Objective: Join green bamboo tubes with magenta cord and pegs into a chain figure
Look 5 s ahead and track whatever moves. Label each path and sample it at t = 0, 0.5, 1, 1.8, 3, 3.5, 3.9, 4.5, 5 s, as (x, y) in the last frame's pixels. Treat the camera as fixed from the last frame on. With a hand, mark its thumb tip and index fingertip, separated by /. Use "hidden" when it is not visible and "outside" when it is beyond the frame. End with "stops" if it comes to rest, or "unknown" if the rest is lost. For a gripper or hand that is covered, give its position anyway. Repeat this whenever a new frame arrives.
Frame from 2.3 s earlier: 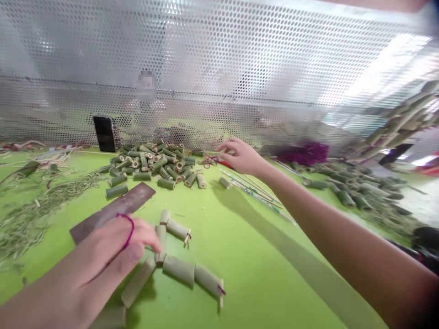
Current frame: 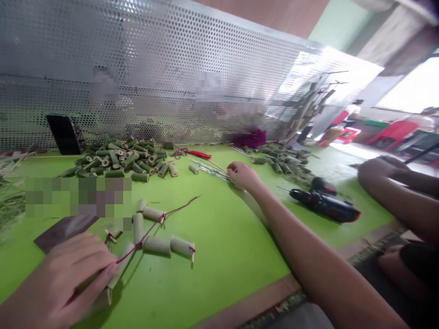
magenta cord length: (152, 227) (144, 235) (134, 245) (127, 258) stops
long thin bamboo stick: (218, 168) (218, 168) (208, 166) (156, 194) (166, 221) (152, 198) (147, 211) (153, 213) (156, 212)
right hand: (224, 170)/(226, 170) (217, 177)/(218, 178) (213, 166)/(210, 170) (172, 192)/(166, 195) (153, 231)/(162, 235) (164, 200)/(167, 195) (159, 210)/(161, 214) (158, 215)/(164, 222) (161, 212)/(168, 217)

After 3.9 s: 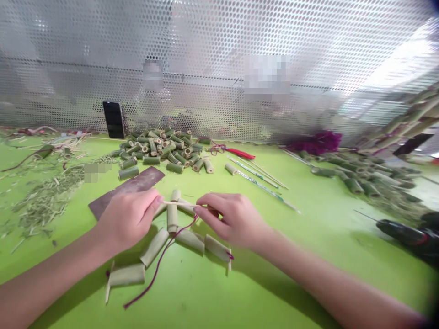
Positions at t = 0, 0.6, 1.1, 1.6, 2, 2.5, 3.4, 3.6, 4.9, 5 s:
long thin bamboo stick: (184, 205) (190, 208) (193, 208) (196, 200) (188, 203) (239, 232) (188, 209) (188, 212) (232, 174) (217, 195)
left hand: (159, 197)/(152, 216) (169, 211)/(171, 210) (164, 197)/(156, 213) (133, 166)/(133, 164) (160, 203)/(156, 208) (180, 227)/(166, 240) (161, 196)/(162, 211) (167, 210)/(167, 214) (171, 208)/(176, 207) (178, 219)/(180, 218)
right hand: (196, 206)/(196, 211) (196, 211)/(199, 220) (200, 209)/(205, 215) (203, 201)/(207, 206) (200, 203)/(205, 209) (211, 203)/(195, 208) (193, 206)/(203, 217) (191, 209)/(200, 220) (221, 183)/(216, 188) (208, 196)/(207, 198)

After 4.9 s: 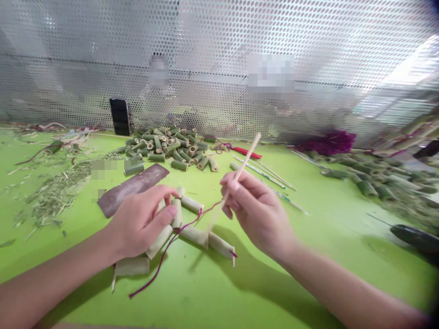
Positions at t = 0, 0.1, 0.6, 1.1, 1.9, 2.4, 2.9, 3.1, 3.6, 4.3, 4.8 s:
long thin bamboo stick: (241, 170) (224, 192) (199, 209) (218, 215) (214, 216) (204, 228) (193, 230) (192, 230) (196, 229) (230, 226) (230, 173)
left hand: (177, 203)/(181, 203) (183, 215)/(185, 214) (181, 213)/(177, 217) (187, 217)/(179, 211) (183, 218)/(177, 224) (187, 219)/(170, 245) (192, 225)/(176, 244) (192, 224)/(173, 246) (194, 229)/(172, 254) (179, 220)/(172, 240) (162, 189)/(169, 195)
right hand: (227, 179)/(222, 184) (214, 193)/(213, 195) (196, 217)/(197, 204) (195, 212)/(202, 220) (189, 215)/(198, 224) (191, 232)/(192, 242) (191, 231)/(193, 247) (190, 231)/(197, 248) (198, 229)/(209, 242) (202, 230)/(204, 239) (223, 173)/(220, 181)

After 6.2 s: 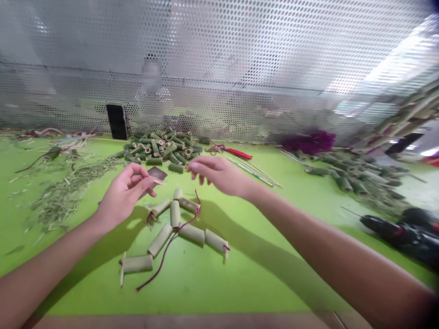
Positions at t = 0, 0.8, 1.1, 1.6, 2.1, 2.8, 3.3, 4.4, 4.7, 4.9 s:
short bamboo peg: (155, 181) (138, 181) (141, 185) (140, 187) (147, 181) (148, 182) (144, 188) hidden hidden hidden
dark brown sandpaper sheet: (141, 183) (130, 192) (134, 204) (136, 204) (137, 204) (138, 203) (138, 203) (137, 203) (138, 202) (132, 202)
left hand: (157, 175)/(149, 179) (132, 200)/(141, 199) (138, 215)/(142, 185) (140, 216)/(141, 190) (139, 220)/(141, 189) (140, 220)/(140, 189) (140, 219)/(141, 189) (138, 219)/(139, 189) stops
right hand: (189, 164)/(187, 175) (140, 183)/(150, 189) (141, 187)/(149, 191) (137, 193)/(145, 199) (144, 188)/(152, 194) (142, 190)/(150, 196) (144, 195)/(151, 200) (135, 200)/(143, 204) (136, 201)/(144, 204) (140, 194)/(145, 198)

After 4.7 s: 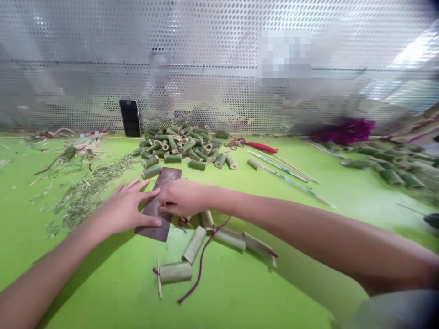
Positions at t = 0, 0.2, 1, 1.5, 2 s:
short bamboo peg: hidden hidden hidden (219, 195) (252, 200)
left hand: (164, 222)/(158, 189) (162, 222)/(157, 190) (154, 222)/(150, 193) (160, 215)/(157, 191) (171, 183)/(161, 196)
right hand: (159, 203)/(167, 206) (162, 195)/(167, 200) (156, 201)/(163, 207) (221, 193)/(233, 203) (251, 198)/(251, 204)

